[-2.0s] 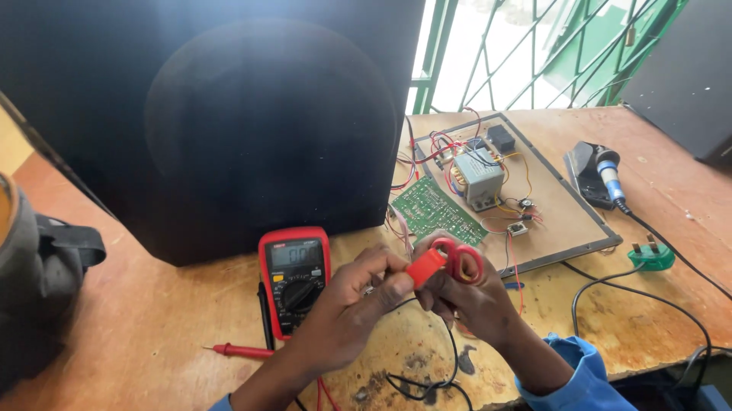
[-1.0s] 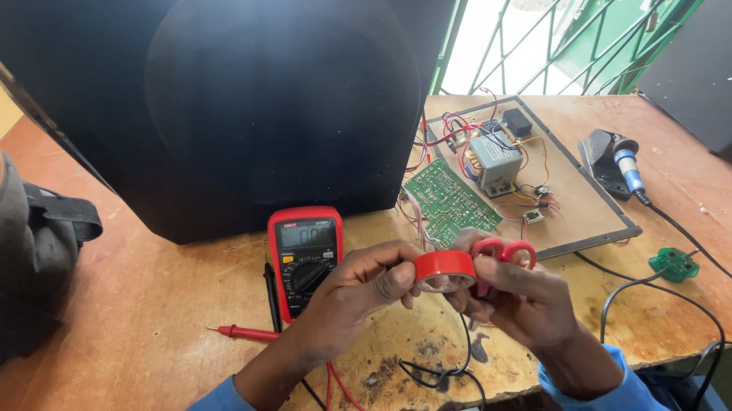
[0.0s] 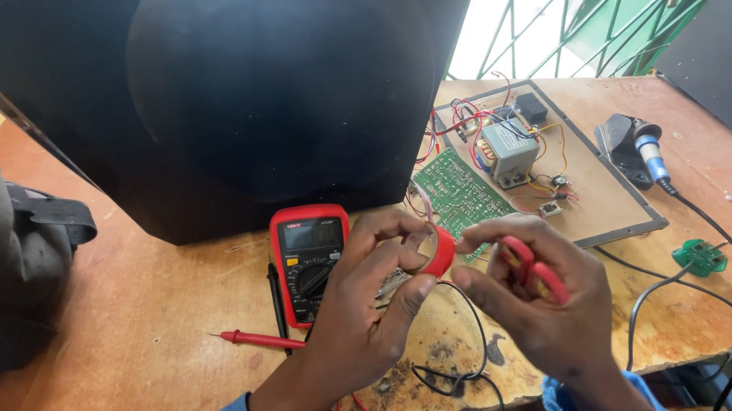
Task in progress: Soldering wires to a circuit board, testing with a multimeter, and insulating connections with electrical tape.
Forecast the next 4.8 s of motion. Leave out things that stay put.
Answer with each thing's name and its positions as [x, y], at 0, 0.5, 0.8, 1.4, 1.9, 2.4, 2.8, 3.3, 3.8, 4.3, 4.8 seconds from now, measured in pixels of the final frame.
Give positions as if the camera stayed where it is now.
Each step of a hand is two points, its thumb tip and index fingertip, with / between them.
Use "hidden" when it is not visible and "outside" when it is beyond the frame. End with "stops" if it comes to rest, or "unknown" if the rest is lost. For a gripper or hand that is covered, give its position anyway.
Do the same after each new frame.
red electrical tape roll: [432, 251] [419, 247] [416, 249] [415, 248] [420, 249] [426, 254] [406, 255] [425, 255] [429, 258] [424, 250] [419, 256]
red-handled scissors: [528, 271] [507, 277] [504, 272] [503, 262] [499, 259] [494, 261] [508, 274] [522, 256] [499, 259] [503, 272] [512, 266]
left hand: [428, 273]/[430, 273] [422, 276]/[423, 267] [420, 273]/[427, 269] [418, 272]/[427, 270] [420, 272]/[428, 267] [426, 276]/[439, 262] [412, 280]/[412, 275] [419, 279]/[421, 272] [416, 282]/[418, 280] [412, 277]/[409, 280] [419, 278]/[416, 270]
right hand: [454, 271]/[467, 240] [440, 265]/[455, 239] [439, 264]/[452, 243] [438, 263]/[457, 245] [439, 269]/[453, 252] [454, 257]/[455, 268] [461, 260]/[459, 266] [451, 253]/[478, 241] [450, 258]/[458, 245] [459, 267]/[469, 250] [451, 255]/[478, 249]

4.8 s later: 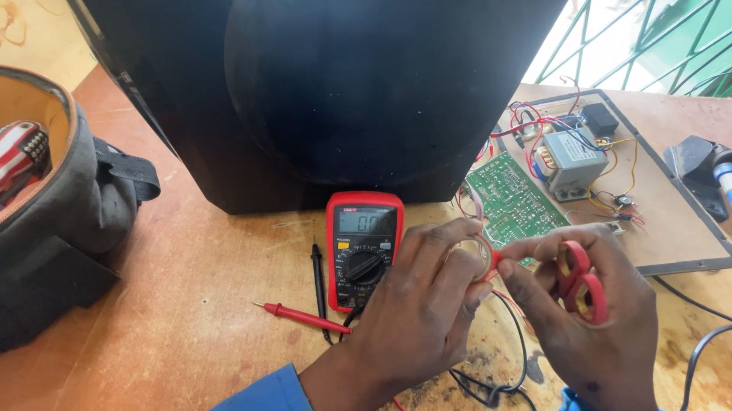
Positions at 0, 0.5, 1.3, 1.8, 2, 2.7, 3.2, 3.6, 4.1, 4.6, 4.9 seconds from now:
red electrical tape roll: [478, 258] [490, 278] [453, 282] [458, 287] [460, 289] [459, 274] [460, 270] [464, 270] [456, 272] [449, 273] [445, 273]
red-handled scissors: [578, 283] [587, 305] [627, 262] [577, 259] [624, 252] [565, 258] [540, 309] [538, 305] [594, 284] [583, 264] [609, 272]
small piece of red tape: hidden hidden hidden hidden hidden hidden [478, 254] [483, 255] [513, 246] [548, 235] [546, 215]
left hand: [482, 280]/[477, 272] [496, 298]/[508, 241] [483, 260]/[481, 262] [470, 251]/[477, 279] [469, 259]/[488, 265] [481, 266]/[499, 233] [482, 263]/[503, 229] [487, 266]/[510, 234] [463, 301]/[502, 236] [576, 341]/[517, 208] [612, 352]/[530, 198]
right hand: [508, 261]/[540, 259] [517, 286]/[539, 290] [631, 237]/[618, 225] [594, 278]/[646, 259] [639, 273]/[655, 285] [589, 302]/[575, 284] [575, 338]/[529, 302] [570, 335]/[531, 305] [612, 320]/[604, 300] [587, 282]/[573, 278] [545, 229]/[535, 235]

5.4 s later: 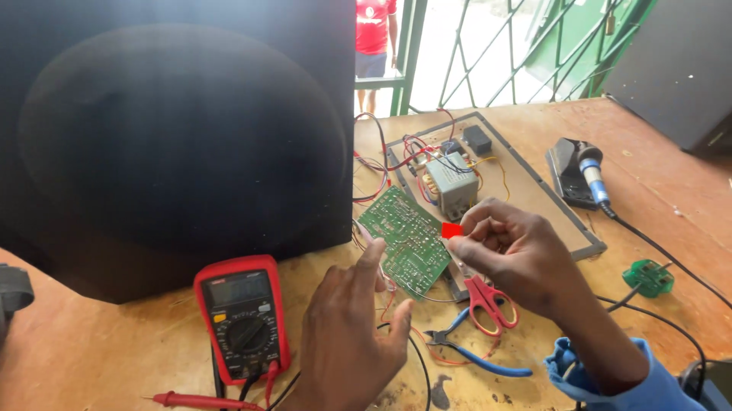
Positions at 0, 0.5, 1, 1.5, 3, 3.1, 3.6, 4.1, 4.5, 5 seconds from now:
small piece of red tape: [452, 231] [476, 235] [408, 244] [380, 291] [374, 302] [372, 300] [376, 298] [371, 291] [369, 286] [369, 276]
thin pink and white wires: [366, 236] [366, 236] [372, 265] [369, 251] [363, 254] [365, 253] [366, 251] [363, 237] [368, 236] [370, 235]
left hand: [408, 306]/[382, 244] [377, 285]/[374, 276] [372, 306]/[371, 303] [366, 305]/[377, 307] [368, 309]/[377, 309] [371, 299]/[374, 313] [365, 294]/[369, 310] [372, 289]/[363, 309] [363, 290]/[366, 297] [362, 283]/[364, 285]
right hand: [448, 249]/[463, 246] [467, 257]/[485, 243] [415, 239]/[423, 254] [382, 284]/[394, 298] [371, 291]/[401, 300] [372, 289]/[399, 301] [373, 283]/[385, 319] [365, 288]/[356, 280] [376, 278]/[368, 278] [376, 272]/[371, 272]

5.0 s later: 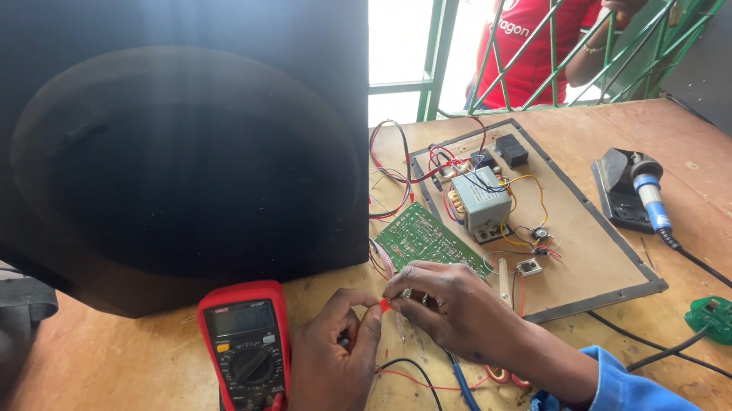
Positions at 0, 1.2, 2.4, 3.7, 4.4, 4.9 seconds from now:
left hand: [377, 311]/[379, 313] [375, 311]/[375, 314] [378, 319]/[375, 307] [371, 310]/[369, 302] [369, 310]/[364, 289] [371, 312]/[364, 291]
right hand: [391, 303]/[387, 300] [389, 306]/[385, 304] [389, 307]/[394, 311] [384, 308]/[384, 310] [381, 312]/[384, 315] [381, 308]/[389, 313]

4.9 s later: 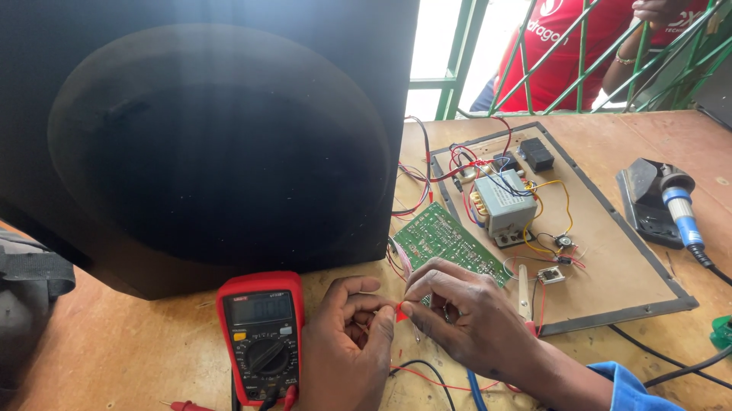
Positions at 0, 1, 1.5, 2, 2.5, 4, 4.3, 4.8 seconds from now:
left hand: [388, 309]/[382, 287] [390, 315]/[382, 288] [396, 312]/[383, 295] [389, 311]/[379, 295] [387, 318]/[376, 293] [399, 303]/[372, 278] [395, 307]/[367, 279] [394, 315]/[378, 286]
right hand: [402, 305]/[409, 311] [401, 306]/[410, 315] [399, 311]/[413, 315] [401, 314]/[405, 309] [398, 315]/[396, 313] [412, 313]/[415, 300] [404, 316]/[415, 294] [402, 317]/[400, 315]

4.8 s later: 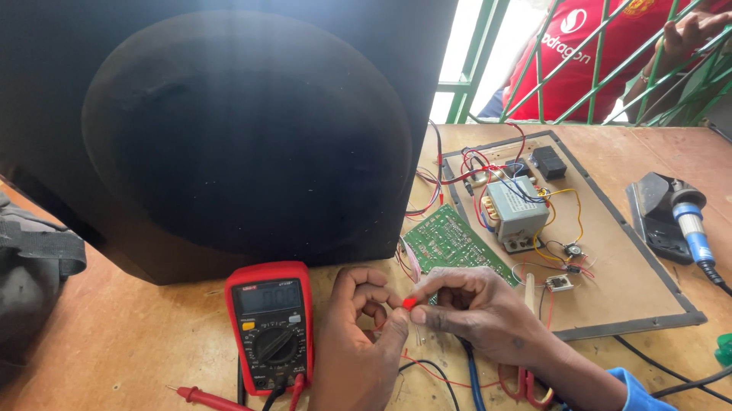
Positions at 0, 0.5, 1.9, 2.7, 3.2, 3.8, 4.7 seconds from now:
left hand: [402, 312]/[386, 283] [414, 307]/[387, 277] [403, 306]/[394, 293] [399, 300]/[394, 297] [399, 299]/[400, 304] [414, 309]/[423, 283] [406, 305]/[394, 290]
right hand: [409, 315]/[407, 312] [413, 307]/[409, 307] [413, 300]/[422, 315] [410, 308]/[408, 303] [412, 307]/[414, 309] [417, 308]/[410, 302] [424, 304]/[424, 304]

